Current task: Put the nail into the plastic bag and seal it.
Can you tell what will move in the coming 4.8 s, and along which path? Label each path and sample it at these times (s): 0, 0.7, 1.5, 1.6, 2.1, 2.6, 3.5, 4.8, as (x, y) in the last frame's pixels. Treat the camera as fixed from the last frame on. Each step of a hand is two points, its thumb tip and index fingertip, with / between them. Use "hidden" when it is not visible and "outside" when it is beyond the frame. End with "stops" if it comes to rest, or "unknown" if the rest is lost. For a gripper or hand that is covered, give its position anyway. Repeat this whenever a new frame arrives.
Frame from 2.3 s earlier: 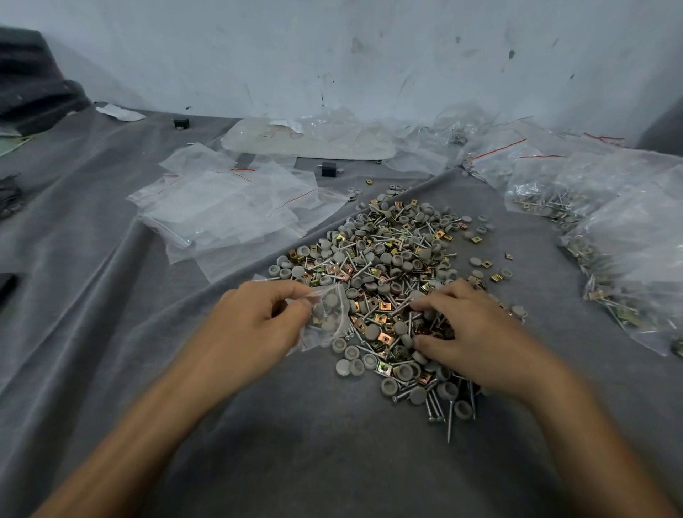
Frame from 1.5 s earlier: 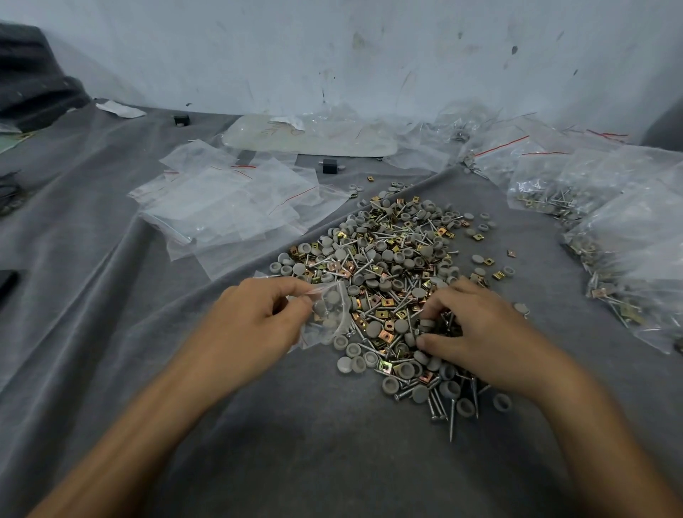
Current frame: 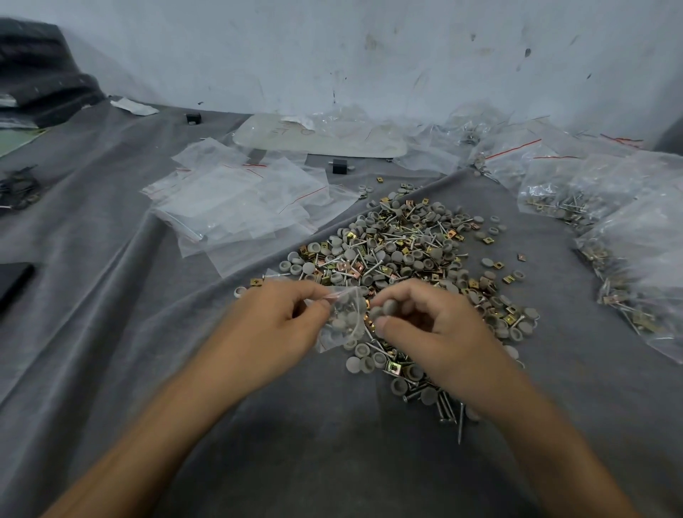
clear zip bag of hardware: (341, 318) (344, 322) (320, 305) (322, 304) (324, 306) (324, 308) (343, 314) (345, 317)
bunch of gray plastic caps: (384, 309) (358, 306) hidden hidden hidden hidden hidden hidden
bunch of steel nails: hidden hidden hidden hidden hidden (368, 326) (390, 275) (368, 294)
left hand: (327, 297)/(342, 304) (339, 298)/(355, 307) (312, 274)/(330, 280) (308, 274)/(326, 286) (310, 278)/(328, 283) (312, 278)/(331, 285) (329, 294)/(346, 299) (330, 294)/(345, 302)
right hand: (376, 321)/(371, 313) (367, 319)/(356, 286) (361, 321)/(359, 318) (356, 321)/(364, 317) (358, 318)/(364, 310) (370, 333)/(377, 321) (388, 287)/(384, 287) (370, 306)/(364, 301)

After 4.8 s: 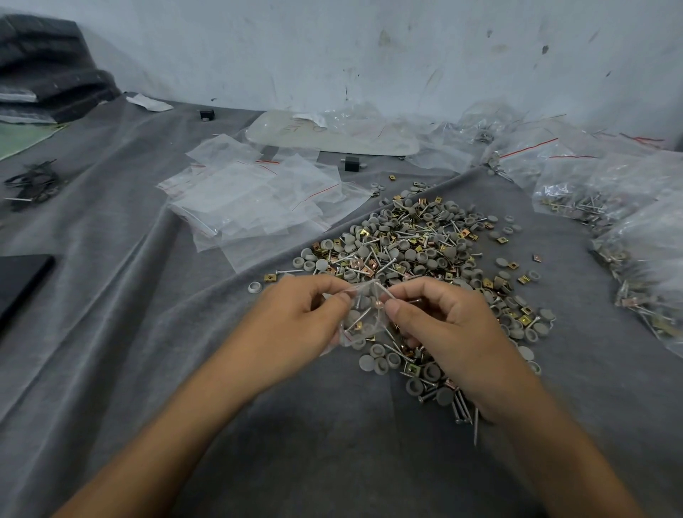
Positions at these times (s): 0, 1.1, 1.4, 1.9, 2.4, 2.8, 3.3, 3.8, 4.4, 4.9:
clear zip bag of hardware: (361, 314) (356, 319) (353, 312) (347, 309) (353, 312) (361, 319) (359, 318) (353, 319) (351, 313) (352, 313)
bunch of steel nails: (384, 292) (359, 301) hidden hidden hidden hidden hidden hidden hidden hidden
steel nails: hidden hidden hidden (395, 352) (398, 337) (374, 304) (366, 311) hidden hidden hidden
left hand: (346, 290)/(360, 299) (350, 290)/(366, 299) (341, 283)/(358, 288) (333, 279)/(352, 281) (335, 281)/(351, 286) (344, 292)/(361, 299) (348, 291)/(364, 297) (345, 289)/(359, 296) (333, 280)/(351, 284) (333, 282)/(352, 283)
right hand: (386, 303)/(381, 298) (371, 317)/(364, 301) (404, 299)/(395, 295) (387, 365)/(400, 348) (399, 340)/(409, 345) (382, 310)/(383, 312) (381, 305)/(380, 299) (376, 331)/(355, 323) (380, 328)/(387, 315) (376, 329)/(386, 326)

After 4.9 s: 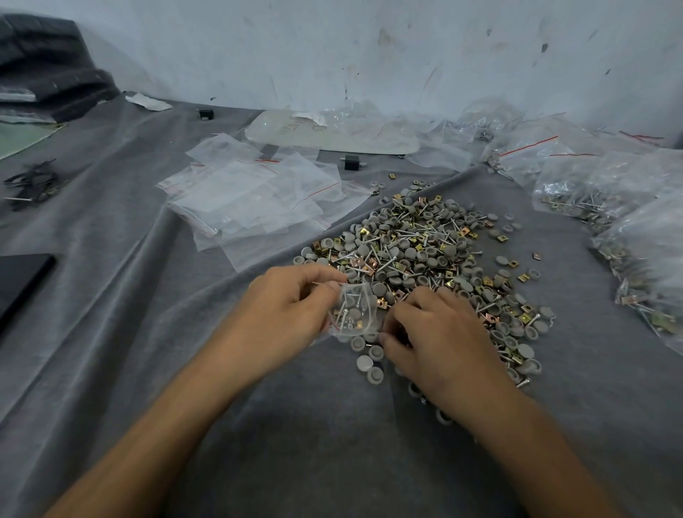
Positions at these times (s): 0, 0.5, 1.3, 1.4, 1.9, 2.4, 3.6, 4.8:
clear zip bag of hardware: (352, 311) (351, 312) (351, 313) (330, 303) (235, 257) (251, 258) (334, 288) (353, 314)
bunch of brass clips: hidden hidden hidden hidden hidden hidden (392, 303) (371, 308)
left hand: (334, 280)/(353, 281) (334, 281)/(352, 281) (332, 277)/(351, 284) (313, 263)/(339, 270) (213, 215)/(226, 214) (232, 207)/(256, 211) (325, 265)/(346, 269) (357, 289)/(376, 286)
right hand: (377, 328)/(386, 324) (397, 297)/(401, 304) (403, 294)/(391, 288) (408, 291)/(397, 287) (411, 297)/(399, 295) (385, 313)/(382, 288) (398, 310)/(392, 299) (367, 317)/(366, 307)

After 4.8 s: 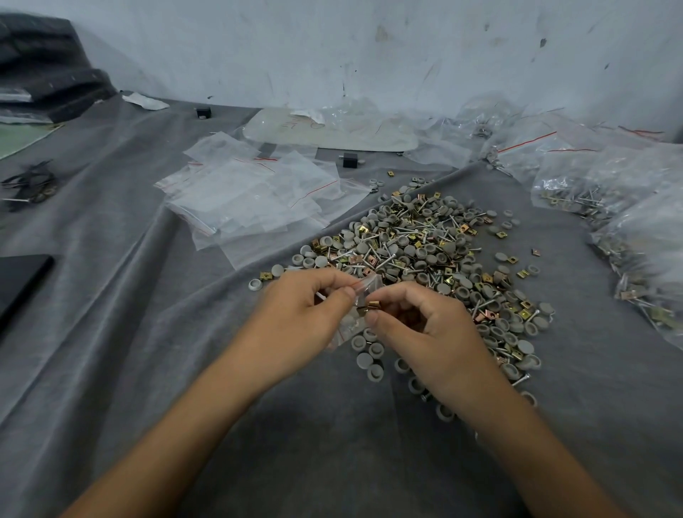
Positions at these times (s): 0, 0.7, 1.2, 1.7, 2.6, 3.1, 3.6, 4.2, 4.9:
clear zip bag of hardware: (352, 312) (335, 293) (338, 293) (339, 295) stops
bunch of brass clips: hidden hidden hidden hidden hidden (408, 346) (404, 348) (401, 338) (392, 343)
left hand: (356, 287)/(375, 283) (326, 269)/(348, 273) (333, 270)/(353, 268) (332, 272)/(352, 276) stops
right hand: (367, 314)/(365, 304) (448, 272)/(436, 264) (404, 283)/(401, 278) (419, 281)/(416, 279) (431, 282)/(421, 274) (405, 345)/(407, 316) (404, 345)/(410, 325) (397, 339)/(393, 318) (389, 343)/(394, 337)

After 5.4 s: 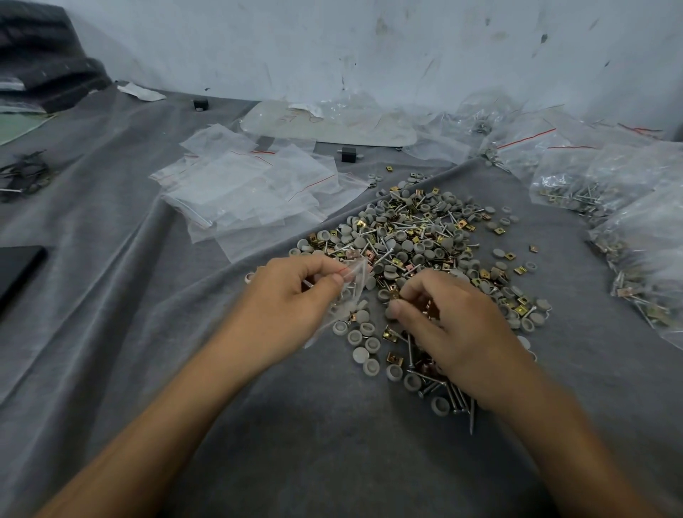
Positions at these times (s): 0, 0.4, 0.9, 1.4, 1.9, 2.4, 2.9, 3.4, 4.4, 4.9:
clear zip bag of hardware: (344, 296) (355, 306) (342, 295) (349, 301) (358, 309) (367, 291) (379, 294) (372, 319) (379, 341) (374, 336)
bunch of brass clips: (391, 308) (371, 305) hidden hidden hidden hidden hidden hidden hidden hidden
square brass clip: (391, 334) (391, 334) (388, 333) (401, 293) hidden hidden hidden hidden hidden hidden
left hand: (337, 275)/(354, 280) (350, 284)/(365, 285) (338, 276)/(356, 273) (343, 281)/(358, 284) (355, 288)/(374, 293) (375, 293)/(381, 270) (352, 277)/(357, 312) (354, 263)/(358, 266) (380, 287)/(380, 293) (373, 276)/(381, 274)
right hand: (392, 304)/(403, 308) (377, 299)/(379, 320) (383, 335)/(386, 320) (411, 284)/(410, 297) (389, 309)/(364, 296) (396, 273)/(398, 280) (446, 252)/(433, 241) (404, 281)/(412, 279) (382, 297)/(389, 311) (386, 294)/(389, 304)

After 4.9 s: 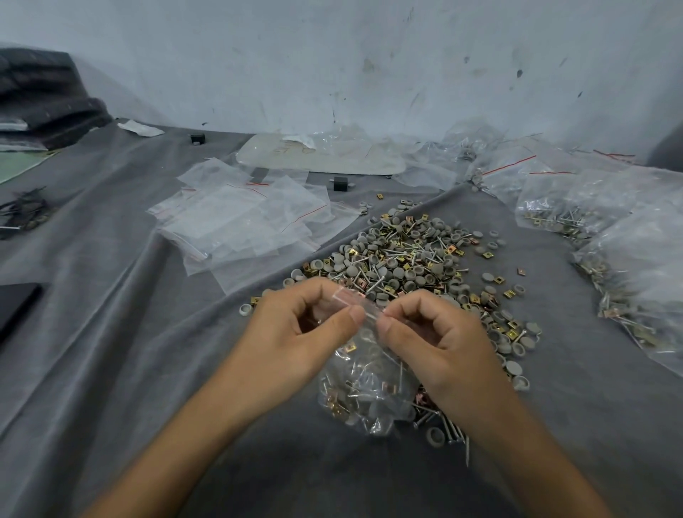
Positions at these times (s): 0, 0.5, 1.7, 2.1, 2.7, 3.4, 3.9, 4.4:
clear zip bag of hardware: (365, 368) (363, 363) (358, 371) (360, 356) hidden hidden (668, 252) (668, 252)
left hand: (362, 309)/(370, 307) (360, 303)/(365, 298) (360, 321)/(358, 315) (322, 287)/(324, 267) unknown
right hand: (376, 326)/(380, 336) (381, 321)/(383, 323) (376, 322)/(365, 329) (395, 309)/(381, 316) unknown

